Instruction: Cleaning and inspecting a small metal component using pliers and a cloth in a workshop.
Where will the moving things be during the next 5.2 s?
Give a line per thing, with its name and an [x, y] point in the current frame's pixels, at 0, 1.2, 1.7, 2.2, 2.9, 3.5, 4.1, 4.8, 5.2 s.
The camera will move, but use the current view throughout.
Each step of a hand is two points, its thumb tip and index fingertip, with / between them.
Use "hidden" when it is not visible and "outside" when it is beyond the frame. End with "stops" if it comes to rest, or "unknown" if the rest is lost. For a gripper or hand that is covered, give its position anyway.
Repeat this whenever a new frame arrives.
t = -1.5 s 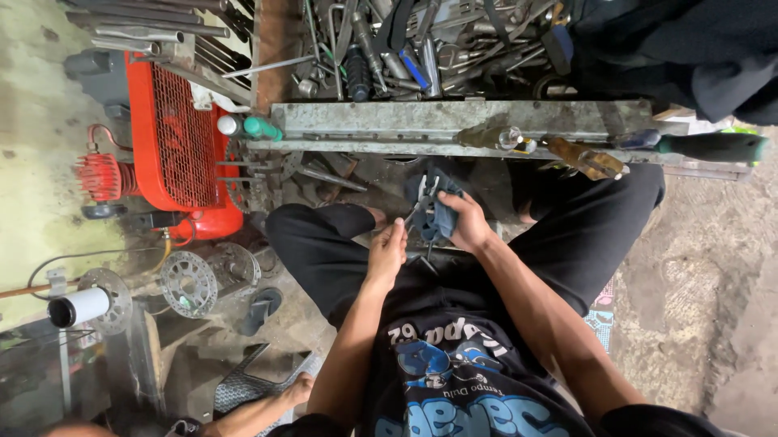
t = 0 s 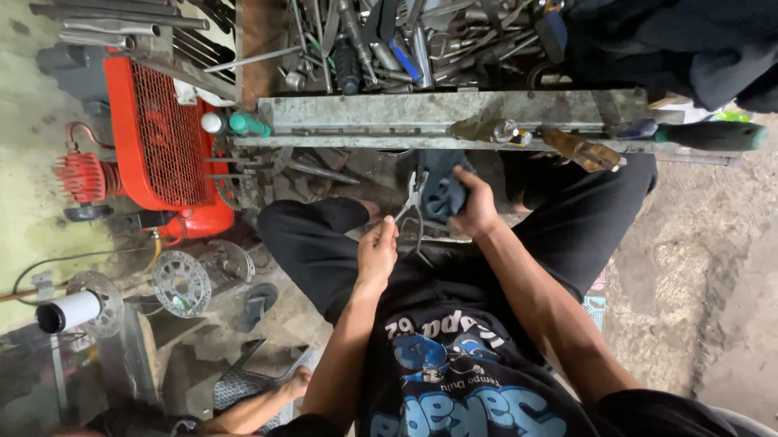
silver metal pliers: [413, 204] [391, 218] [407, 196] [425, 203] [418, 188] [402, 184] [399, 185] [408, 183] [422, 179]
dark blue-gray cloth: [444, 189] [407, 204] [431, 200] [442, 220] [446, 212] [430, 214] [422, 218] [427, 226] [428, 217]
left hand: [388, 220]/[395, 240] [392, 216]/[389, 226] [384, 213]/[391, 230] [395, 210]/[399, 226] [390, 204]/[400, 222] [375, 202]/[384, 219] [379, 203]/[388, 220] [391, 204]/[399, 220] [402, 195]/[414, 213]
right hand: [454, 168]/[442, 168] [406, 232]/[397, 200] [446, 172]/[426, 181] [438, 181]/[421, 203] [445, 180]/[422, 201] [428, 188]/[416, 192] [411, 219]/[416, 192] [420, 191]/[424, 193] [421, 197]/[432, 200]

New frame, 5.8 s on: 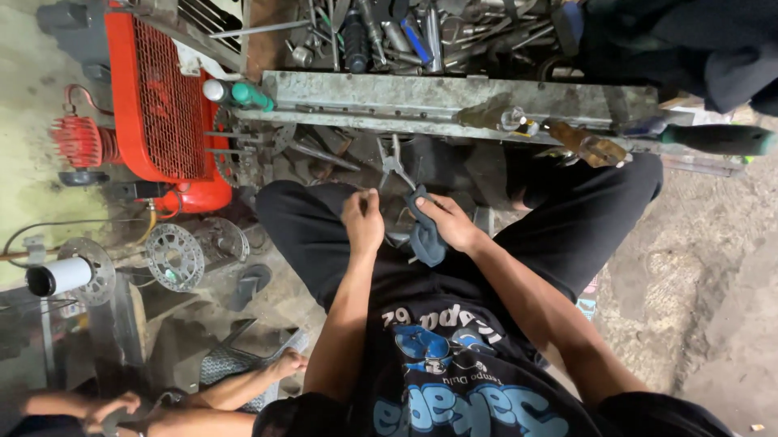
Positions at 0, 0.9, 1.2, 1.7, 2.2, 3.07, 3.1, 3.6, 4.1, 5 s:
silver metal pliers: [391, 171] [327, 190] [379, 205] [402, 205] [400, 200] [407, 182] [408, 181] [417, 183] [390, 182] [380, 192]
dark blue-gray cloth: [424, 229] [430, 210] [434, 201] [423, 225] [422, 213] [440, 215] [439, 214] [449, 222] [441, 239] [438, 232]
left hand: [366, 188]/[371, 200] [325, 189]/[336, 197] [371, 211]/[381, 223] [398, 210]/[404, 225] [399, 207]/[407, 224] [399, 191]/[396, 205] [399, 191]/[396, 205] [406, 192]/[403, 205] [378, 190]/[385, 210] [367, 200]/[382, 212]
right hand: [419, 200]/[410, 212] [432, 192]/[427, 193] [456, 166]/[420, 172] [422, 192]/[404, 202] [410, 206]/[411, 202] [434, 176]/[413, 199] [435, 175]/[412, 199] [443, 179]/[425, 202] [433, 200]/[417, 218] [429, 205]/[419, 215]

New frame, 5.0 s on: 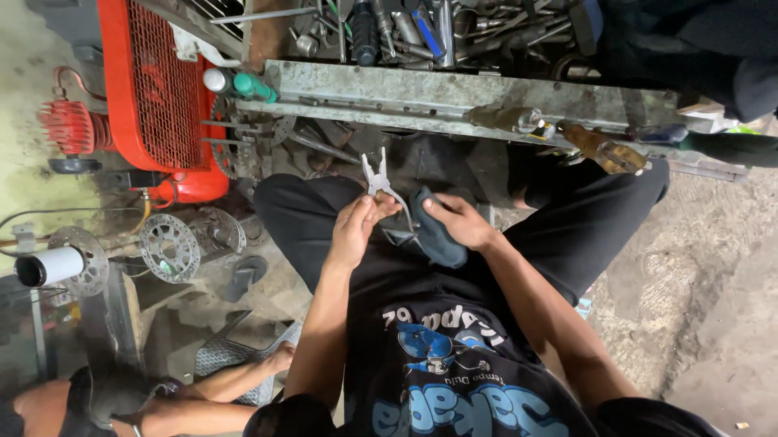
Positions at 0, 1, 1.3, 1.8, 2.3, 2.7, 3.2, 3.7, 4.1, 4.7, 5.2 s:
silver metal pliers: [378, 189] [403, 202] [404, 202] [413, 221] [411, 229] [408, 229] [406, 212] [403, 210] [397, 204] [398, 200] [408, 203]
dark blue-gray cloth: [436, 231] [430, 190] [429, 188] [435, 206] [448, 219] [470, 208] [433, 211] [435, 209] [437, 211] [432, 227] [436, 212]
left hand: [364, 198]/[379, 211] [396, 217]/[393, 212] [398, 218]/[396, 214] [406, 231]/[399, 230] [407, 241]/[397, 238] [404, 240]/[395, 237] [399, 229]/[410, 229] [397, 220]/[410, 229] [392, 217]/[399, 229] [392, 214]/[398, 232] [402, 213]/[401, 215]
right hand: [428, 203]/[417, 212] [421, 195]/[417, 172] [421, 201]/[415, 174] [436, 217]/[417, 197] [442, 221]/[424, 203] [464, 170]/[458, 169] [436, 210]/[417, 171] [436, 186]/[424, 174] [431, 188]/[425, 175] [420, 206]/[405, 201] [437, 179]/[425, 181]

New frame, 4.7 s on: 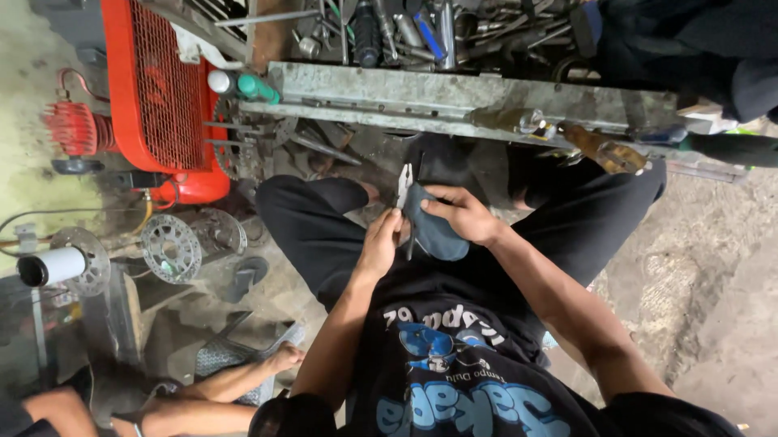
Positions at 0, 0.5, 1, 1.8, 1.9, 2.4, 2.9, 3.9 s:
silver metal pliers: [401, 198] [411, 201] [406, 206] [400, 202] [398, 198] [422, 206] [411, 199] [400, 197]
dark blue-gray cloth: [435, 225] [439, 210] [437, 200] [442, 181] [423, 198] [429, 193] [439, 189] [428, 201]
left hand: [395, 212]/[401, 229] [406, 210]/[404, 213] [407, 225]/[390, 205] [395, 228]/[384, 207] [390, 222]/[382, 204] [426, 218]/[409, 207] [406, 208]/[403, 214] [381, 202]/[388, 207]
right hand: [424, 204]/[409, 199] [441, 177]/[428, 179] [429, 186]/[432, 167] [431, 183]/[439, 173] [413, 204]/[419, 191] [440, 169]/[418, 179] [453, 162]/[424, 170] [415, 205]/[421, 184]

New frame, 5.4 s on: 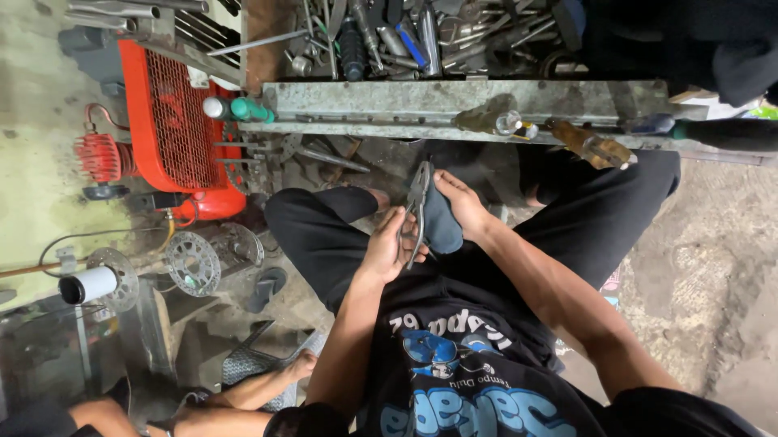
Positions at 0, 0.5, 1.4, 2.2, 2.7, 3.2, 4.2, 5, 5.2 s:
silver metal pliers: [416, 204] [411, 212] [409, 198] [410, 207] [407, 210] [413, 205] [407, 202] [417, 221] [406, 233]
dark blue-gray cloth: [441, 218] [432, 206] [439, 216] [440, 189] [433, 188] [445, 175] [441, 182] [435, 185] [413, 205]
left hand: [400, 206]/[412, 217] [419, 219]/[417, 232] [404, 215]/[402, 214] [401, 220]/[405, 230] [407, 236]/[393, 212] [404, 237]/[392, 212] [410, 233]/[392, 220] [400, 229]/[421, 243] [396, 226]/[417, 238]
right hand: [437, 175]/[423, 181] [423, 187]/[430, 176] [428, 195]/[425, 188] [432, 169]/[440, 156] [426, 175]/[437, 162] [437, 169]/[449, 162] [441, 177]/[447, 168] [436, 165]/[442, 157] [416, 203]/[426, 195]

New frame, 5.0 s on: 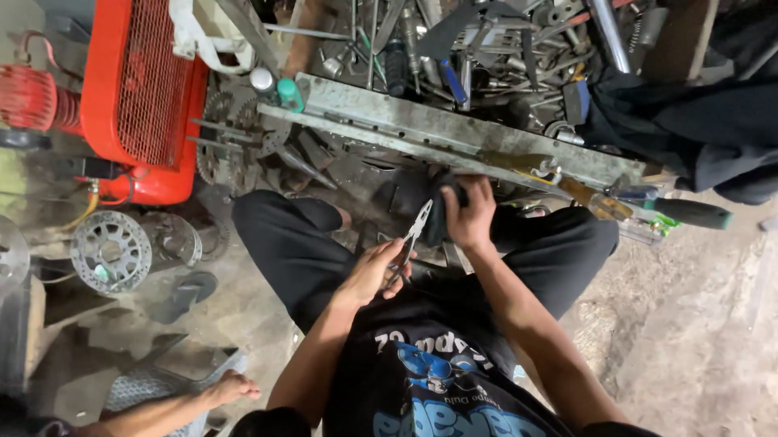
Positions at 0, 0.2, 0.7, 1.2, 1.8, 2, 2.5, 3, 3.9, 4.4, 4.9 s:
silver metal pliers: [412, 237] [398, 247] [378, 245] [392, 232] [385, 228] [385, 221] [383, 237] [383, 202] [380, 232] [375, 238] [382, 251]
dark blue-gray cloth: [442, 204] [420, 219] [393, 222] [421, 205] [403, 226] [405, 226] [405, 235] [454, 194] [415, 204] [412, 204] [406, 224]
left hand: [396, 241]/[411, 258] [390, 238]/[406, 254] [393, 245]/[377, 238] [388, 256]/[384, 254] [384, 246]/[383, 249] [385, 239]/[380, 237] [390, 203]/[383, 196] [374, 198]/[363, 187] [376, 254]/[375, 247] [376, 255]/[369, 247] [396, 254]/[387, 242]
right hand: [447, 187]/[456, 180] [423, 217]/[435, 212] [385, 226]/[396, 215] [434, 181]/[408, 184] [421, 205]/[406, 197] [415, 197]/[384, 203] [408, 204]/[391, 210] [455, 187]/[465, 175] [414, 211]/[421, 198] [416, 207]/[426, 200] [410, 243]/[406, 219]

